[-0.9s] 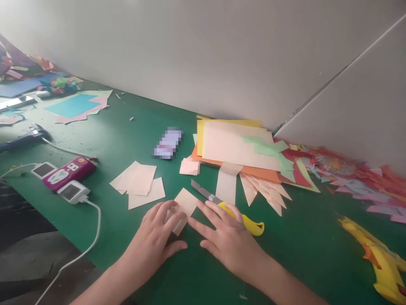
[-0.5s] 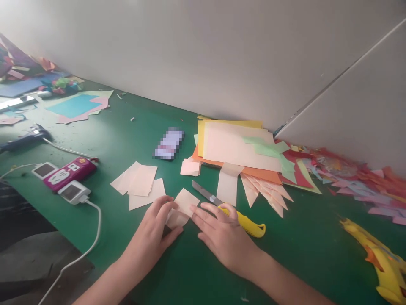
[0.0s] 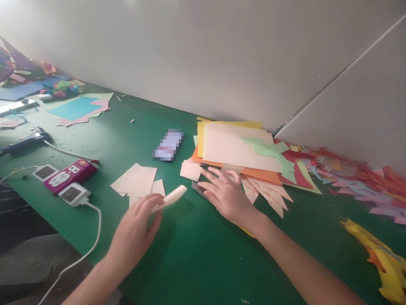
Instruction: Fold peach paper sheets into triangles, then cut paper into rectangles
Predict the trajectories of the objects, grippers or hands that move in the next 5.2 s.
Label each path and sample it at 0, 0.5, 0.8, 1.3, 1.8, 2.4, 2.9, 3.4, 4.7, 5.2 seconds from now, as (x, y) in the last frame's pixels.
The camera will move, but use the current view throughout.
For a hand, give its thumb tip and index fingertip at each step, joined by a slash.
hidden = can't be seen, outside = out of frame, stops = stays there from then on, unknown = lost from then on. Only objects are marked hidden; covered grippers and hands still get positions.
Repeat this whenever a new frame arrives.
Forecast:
peach paper rectangle: (169, 199) (150, 186) (146, 187) stops
long peach paper strip: (231, 175) (228, 184) (223, 179) (212, 204) (212, 209) (210, 212) (203, 205) (218, 213) (186, 207) (188, 208)
yellow utility knife: (231, 213) (231, 213) (231, 213) (231, 213) (231, 213) (231, 213) (231, 213) (231, 213) (230, 235) (226, 218)
left hand: (159, 209)/(163, 203) (159, 200)/(158, 191) (202, 194)/(201, 170) (206, 189)/(211, 184) (211, 186)/(210, 190) (213, 199)/(213, 200) (204, 190)/(203, 190) (193, 187)/(190, 189) (178, 216)/(182, 208) (184, 220)/(200, 215)
right hand: (209, 188)/(201, 184) (242, 173)/(239, 170) (250, 173)/(249, 170) (225, 192)/(223, 196) (217, 192)/(219, 185) (218, 197)/(218, 200) (230, 190)/(227, 190) (228, 194)/(230, 201) (250, 245)/(227, 229) (240, 228)/(220, 214)

